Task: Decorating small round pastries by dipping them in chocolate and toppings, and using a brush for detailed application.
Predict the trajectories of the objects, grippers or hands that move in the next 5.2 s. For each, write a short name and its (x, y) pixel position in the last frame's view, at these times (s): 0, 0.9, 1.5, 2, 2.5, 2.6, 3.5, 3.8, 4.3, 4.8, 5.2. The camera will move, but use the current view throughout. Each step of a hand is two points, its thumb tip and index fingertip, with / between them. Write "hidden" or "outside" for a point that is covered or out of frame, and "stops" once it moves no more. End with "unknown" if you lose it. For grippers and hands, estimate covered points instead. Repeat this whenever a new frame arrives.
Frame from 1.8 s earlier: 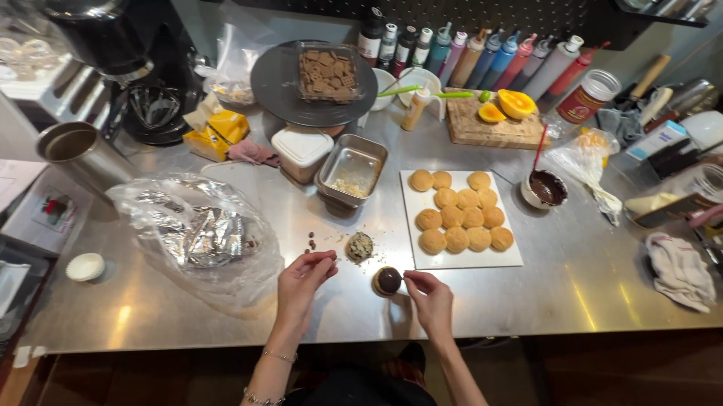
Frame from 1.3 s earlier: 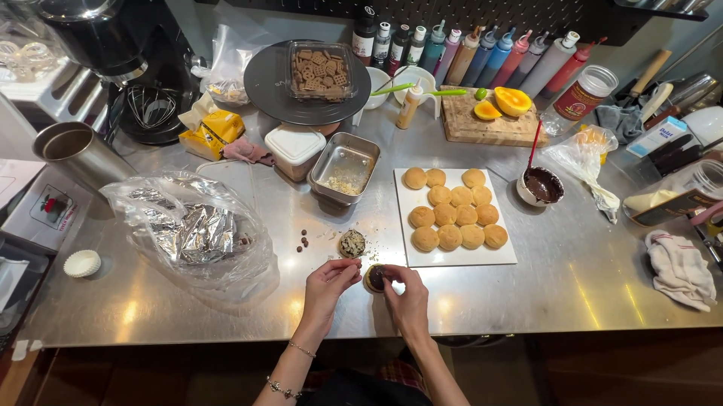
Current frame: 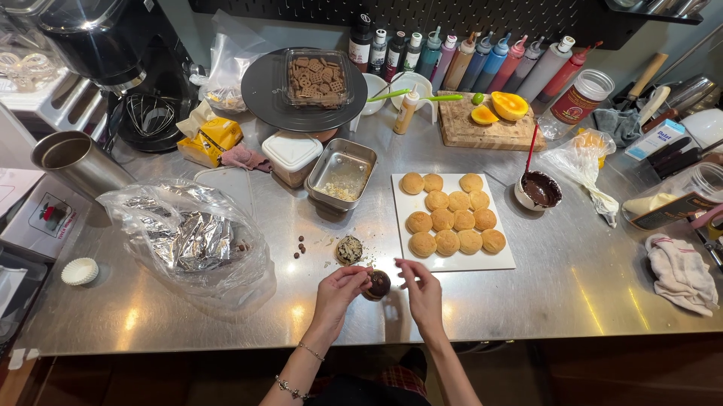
left hand: (366, 274)/(366, 271) (374, 271)/(379, 269) (379, 273)/(382, 274) (369, 271)/(370, 264) (375, 284)/(372, 279) (377, 284)/(374, 280) (301, 256)/(298, 257) (298, 259)/(299, 250) (364, 274)/(363, 271) (373, 289)/(371, 284) (374, 293)/(372, 291)
right hand: (404, 266)/(395, 261) (386, 283)/(391, 277) (396, 279)/(398, 271) (382, 280)/(392, 273) (408, 272)/(409, 264) (410, 270)/(413, 262) (303, 246)/(296, 240) (311, 247)/(310, 238) (378, 289)/(381, 283) (384, 287)/(382, 277) (392, 297)/(393, 293)

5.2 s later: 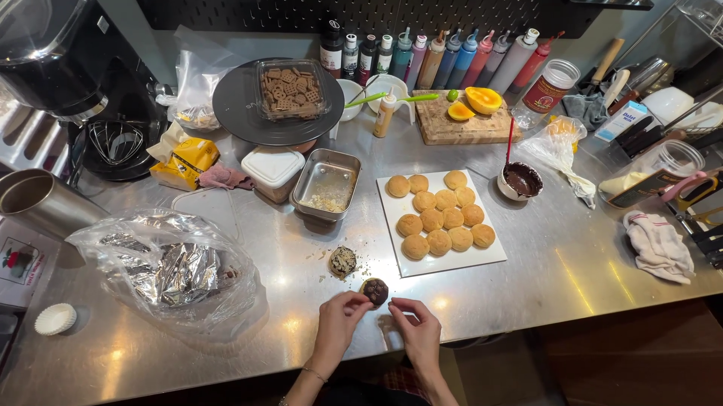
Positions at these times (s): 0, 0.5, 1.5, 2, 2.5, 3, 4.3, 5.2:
plastic topping container with white lid: (272, 173) (272, 173) (272, 173) (272, 173) (272, 173) (251, 179) (408, 369) (323, 342)
left hand: (373, 305)/(370, 303) (368, 295)/(368, 288) (360, 288)/(358, 285) (302, 269)/(303, 266) (283, 206)/(251, 181) (277, 190)/(227, 192) (433, 391)/(367, 348) (359, 353)/(282, 337)
right hand: (391, 307)/(391, 302) (379, 303)/(379, 296) (390, 297)/(391, 295) (391, 297)/(389, 289) (373, 203)/(366, 197) (369, 213)/(359, 209) (404, 334)/(409, 342) (378, 287)/(374, 283)

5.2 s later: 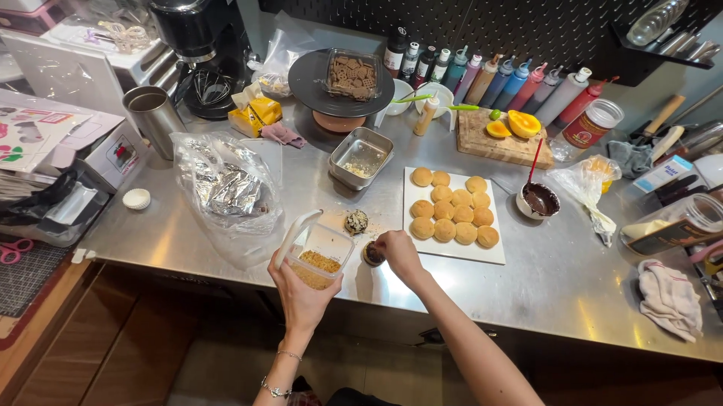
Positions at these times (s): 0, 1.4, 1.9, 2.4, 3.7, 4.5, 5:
plastic topping container with white lid: (317, 257) (318, 245) (319, 244) (317, 246) (308, 236) (289, 243) (282, 238)
left hand: (344, 280)/(288, 245) (344, 266)/(290, 244) (345, 266)/(290, 243) (345, 265)/(288, 243) (332, 259)/(284, 232) (309, 279)/(270, 228) (295, 268)/(270, 224)
right hand: (378, 250)/(376, 247) (381, 246)/(380, 244) (382, 245)/(380, 242) (385, 252)/(385, 249) (378, 237)/(373, 235) (307, 242)/(303, 231) (289, 271)/(281, 242)

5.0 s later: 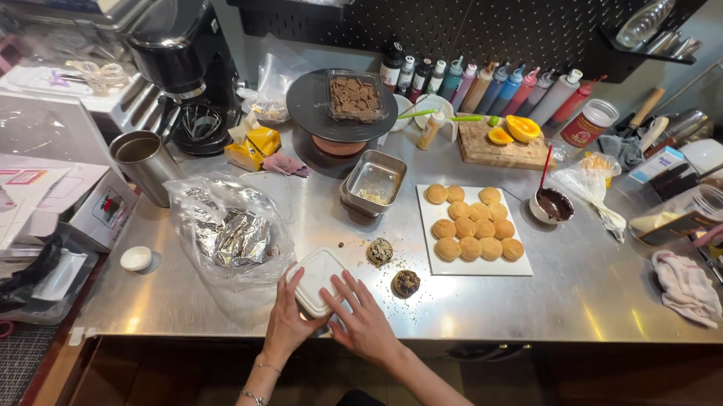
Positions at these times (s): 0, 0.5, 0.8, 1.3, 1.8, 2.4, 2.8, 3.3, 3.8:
plastic topping container with white lid: (320, 285) (312, 287) (317, 295) (331, 219) (326, 210) stops
left hand: (333, 313)/(302, 271) (327, 318)/(289, 280) (333, 325)/(292, 288) (350, 250)/(320, 217) (314, 259)/(310, 240) (427, 171)/(420, 158) (459, 228)/(451, 206) (489, 229)/(479, 217) (465, 220)/(454, 212)
right hand: (330, 320)/(321, 292) (333, 238)/(331, 232) (345, 246)/(342, 246) (331, 215)/(331, 204) (308, 220)/(310, 238) (522, 225)/(503, 225) (508, 232)/(511, 216) (500, 233)/(508, 224) (489, 241)/(500, 221)

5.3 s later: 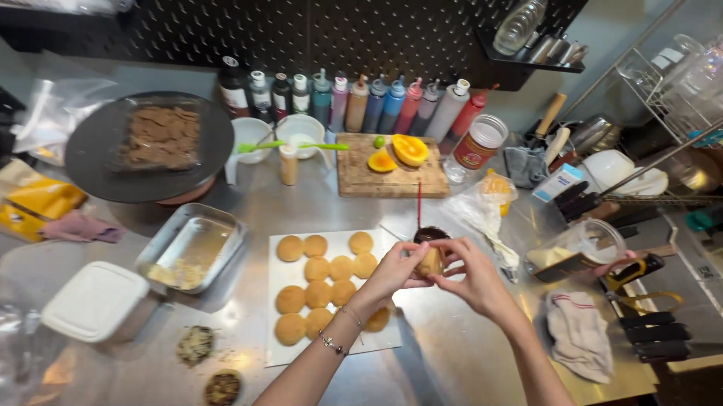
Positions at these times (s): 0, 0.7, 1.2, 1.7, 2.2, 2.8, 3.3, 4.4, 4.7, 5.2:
small round pastry: (428, 262) (429, 253) (435, 247) (451, 242) (449, 236) (154, 384) (140, 375) stops
left hand: (430, 242)/(422, 247) (373, 248)/(364, 234) (371, 250)/(363, 236) (399, 241)/(390, 233) (465, 258)/(430, 219) (179, 390)/(124, 361) (170, 397)/(124, 356) (65, 369)/(65, 358) (115, 386)/(118, 374) (121, 392)/(127, 379)
right hand: (431, 280)/(431, 241) (434, 262)/(432, 244) (436, 259)/(436, 242) (453, 244)/(457, 235) (445, 250)/(466, 235) (223, 272)/(205, 264) (200, 265)/(191, 262) (150, 332)/(143, 333) (148, 375)/(139, 371) (142, 362)/(137, 361)

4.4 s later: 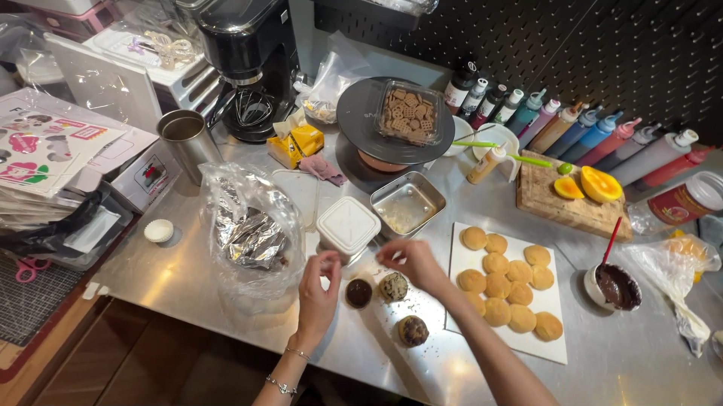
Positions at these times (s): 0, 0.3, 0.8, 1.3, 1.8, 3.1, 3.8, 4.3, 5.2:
left hand: (337, 266)/(338, 258) (343, 294)/(346, 286) (339, 300)/(342, 293) (333, 296)/(333, 286) (323, 293)/(326, 284) (357, 281)/(363, 281) (328, 313)/(326, 296) (321, 304)/(334, 297) (361, 274)/(364, 268)
right hand: (378, 263)/(375, 262) (357, 296)/(351, 290) (356, 284)/(351, 282) (399, 227)/(396, 213) (394, 223)/(391, 221) (386, 318)/(384, 311) (355, 316)/(357, 313) (360, 305)/(361, 300) (383, 271)/(383, 256)

